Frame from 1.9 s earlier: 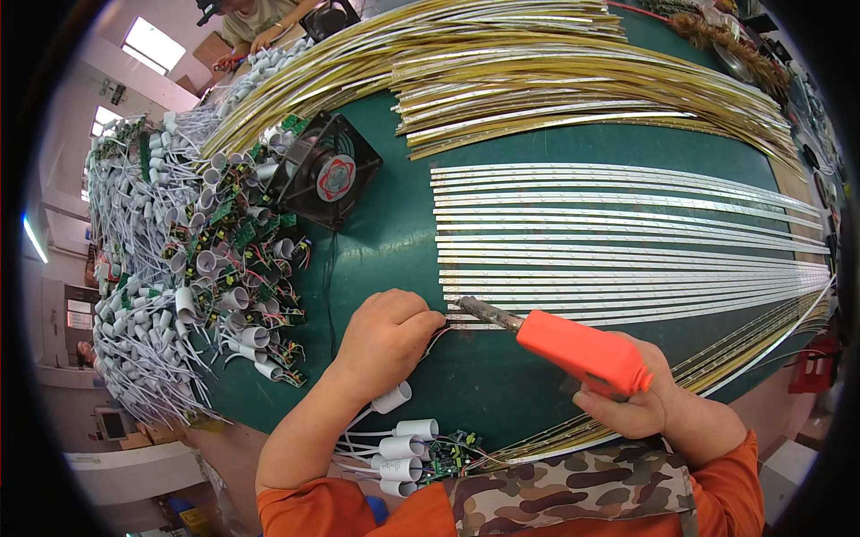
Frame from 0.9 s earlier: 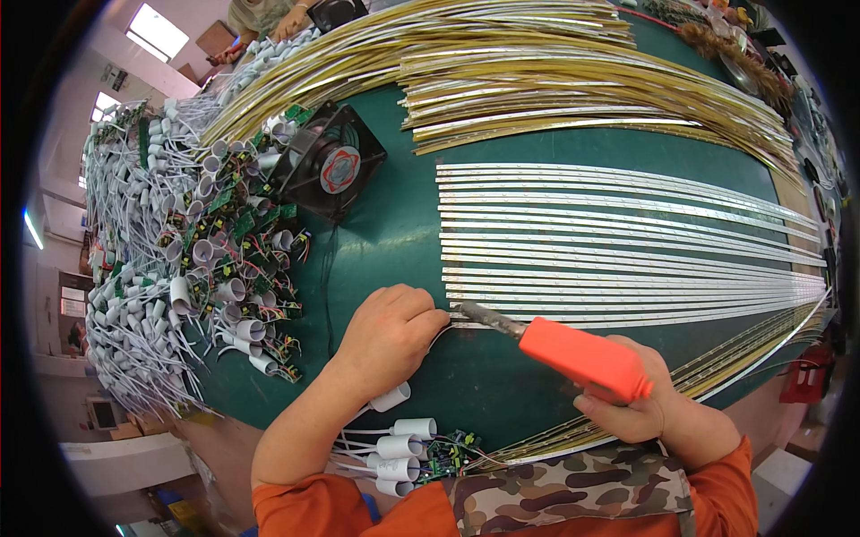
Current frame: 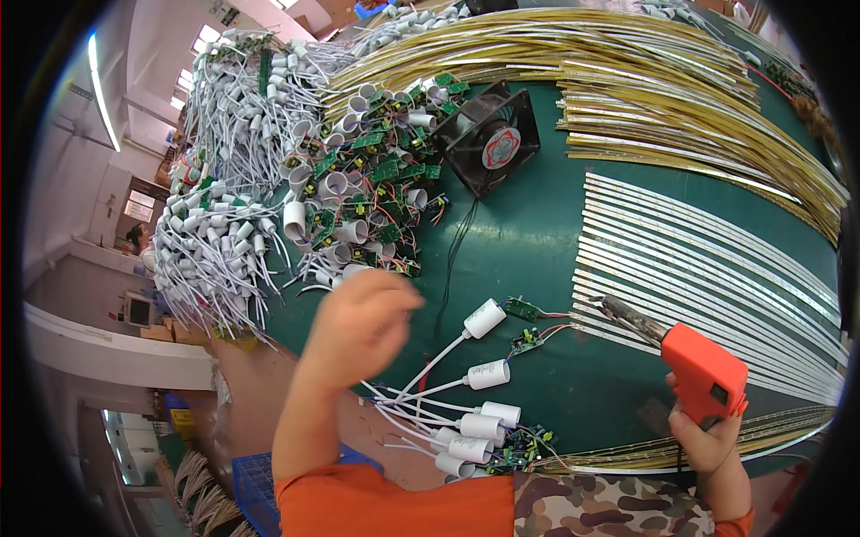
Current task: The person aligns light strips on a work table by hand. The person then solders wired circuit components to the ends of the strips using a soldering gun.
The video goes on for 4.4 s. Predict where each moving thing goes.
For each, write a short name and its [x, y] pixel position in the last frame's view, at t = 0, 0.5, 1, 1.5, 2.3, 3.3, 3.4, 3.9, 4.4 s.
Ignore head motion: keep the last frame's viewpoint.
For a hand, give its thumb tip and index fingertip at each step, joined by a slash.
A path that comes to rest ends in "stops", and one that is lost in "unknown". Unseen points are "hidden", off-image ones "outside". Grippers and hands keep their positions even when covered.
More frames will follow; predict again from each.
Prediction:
orange soldering gun: [699, 367] [696, 366] [693, 364] [684, 324] [691, 313] [743, 307] [757, 308] [731, 327] [757, 374]
wired circuit board with white cap: [372, 315] [378, 316] [357, 323] [585, 373] [629, 367] [487, 325] [409, 245] [532, 281] [532, 288]
left hand: [410, 318]/[423, 306] [396, 340]/[388, 323] [370, 329]/[360, 317] [567, 340]/[571, 330] [632, 383]/[640, 345] [546, 286]/[528, 296] [491, 247]/[460, 263] [554, 292]/[543, 291] [555, 302]/[546, 300]
right hand: [678, 422]/[687, 365] [674, 424]/[684, 370] [675, 418]/[684, 362] [643, 403]/[663, 335] [663, 387]/[706, 309] [699, 383]/[715, 343] [708, 386]/[719, 360] [689, 401]/[696, 380] [697, 437]/[708, 366]

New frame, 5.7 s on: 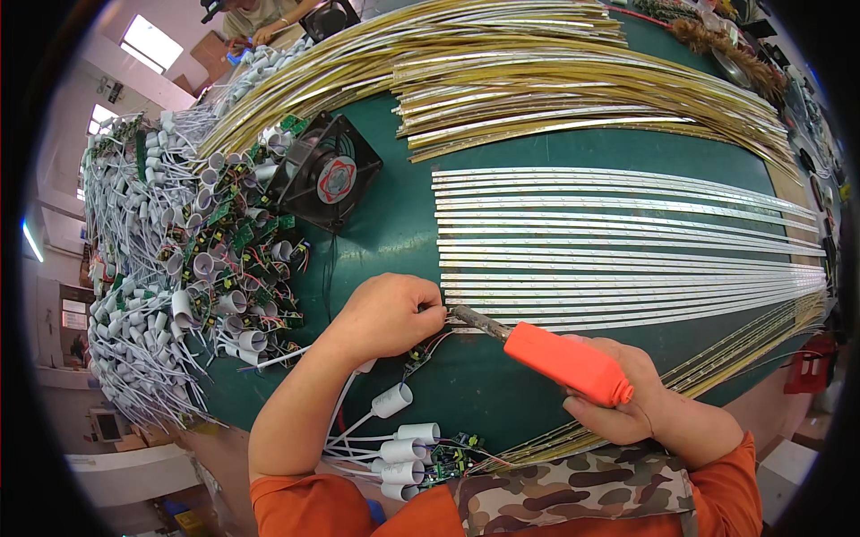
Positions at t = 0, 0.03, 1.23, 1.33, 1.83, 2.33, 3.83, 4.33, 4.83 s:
orange soldering gun: [564, 362] [565, 362] [577, 348] [577, 348] [568, 350] [579, 343] [563, 348] [570, 349] [590, 335]
right hand: [572, 400]/[565, 342] [573, 399]/[565, 342] [580, 395]/[575, 333] [579, 395]/[574, 332] [574, 397]/[568, 334] [579, 396]/[573, 334] [570, 394]/[562, 335] [573, 396]/[565, 336] [586, 392]/[585, 329]

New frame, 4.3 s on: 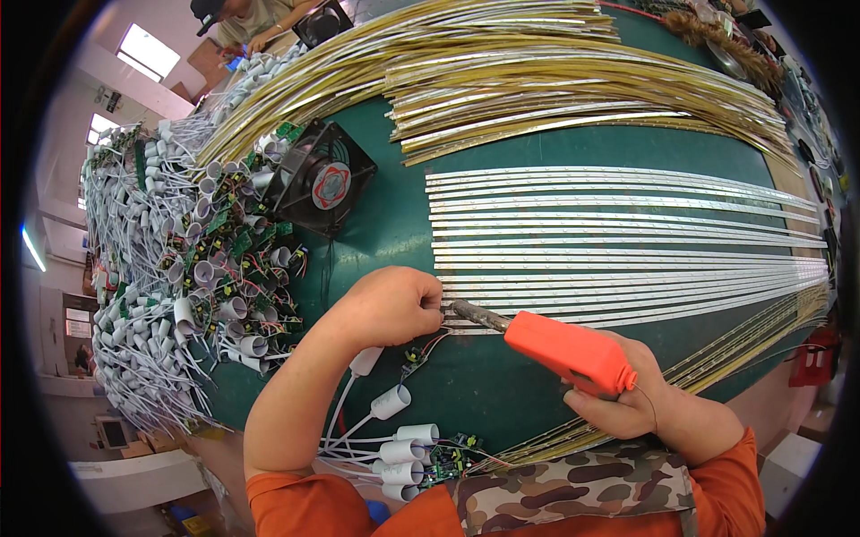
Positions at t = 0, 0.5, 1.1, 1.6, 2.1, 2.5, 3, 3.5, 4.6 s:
orange soldering gun: [567, 352] [587, 337] [587, 337] [590, 331] [571, 348] [565, 350] [561, 354] [568, 351] [583, 344]
wired circuit board with white cap: hidden hidden [408, 308] [413, 316] [419, 306] hidden hidden hidden [388, 310]
left hand: [434, 318]/[424, 315] [432, 320]/[422, 317] [422, 319]/[417, 314] [435, 329]/[432, 322] [435, 319]/[425, 315] [434, 319]/[424, 315] [434, 318]/[422, 315] [432, 318]/[420, 316] [396, 330]/[394, 292]
right hand: [571, 398]/[561, 339] [584, 394]/[581, 331] [592, 390]/[587, 324] [587, 389]/[583, 328] [577, 397]/[566, 335] [573, 398]/[563, 334] [572, 398]/[562, 336] [578, 397]/[570, 333] [588, 395]/[585, 329]

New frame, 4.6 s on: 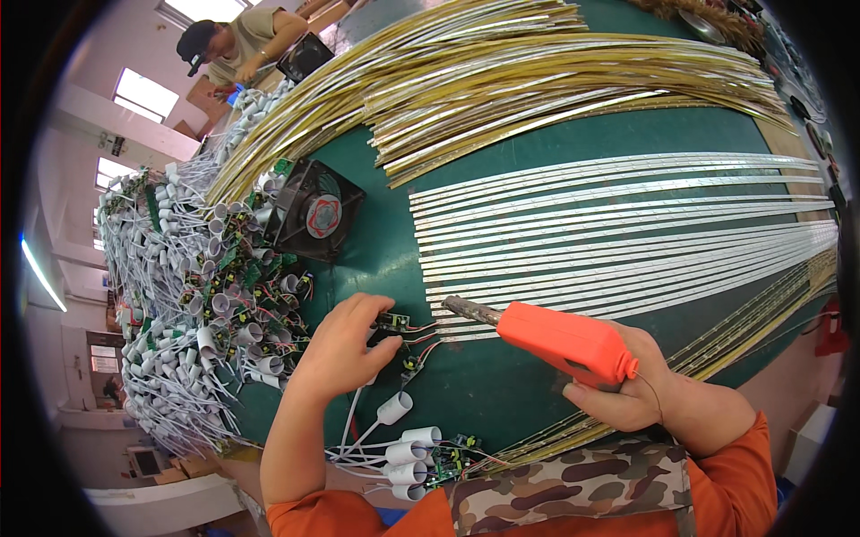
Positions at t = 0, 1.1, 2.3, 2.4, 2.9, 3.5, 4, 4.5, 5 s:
orange soldering gun: [562, 342] [593, 317] [575, 275] [571, 270] [570, 292] [618, 259] [623, 265] [573, 301] [544, 343]
wired circuit board with white cap: [387, 324] [381, 380] stops
wired circuit board with white cap: [271, 365] [276, 366] [522, 359] [529, 355] [524, 366] [453, 392] [352, 315] [399, 311] [406, 313]
left hand: [395, 341]/[390, 307] [287, 384]/[272, 369] [520, 363]/[525, 324] [526, 366]/[534, 327] [539, 376]/[537, 351] [486, 342]/[482, 342] [371, 317]/[360, 315] [423, 316]/[414, 322] [424, 319]/[415, 322]
right hand: [572, 392]/[560, 327] [593, 378]/[577, 330] [547, 366]/[567, 262] [551, 360]/[571, 259] [565, 368]/[570, 269] [594, 337]/[598, 330] [596, 347]/[590, 303] [572, 375]/[554, 311] [551, 391]/[534, 338]

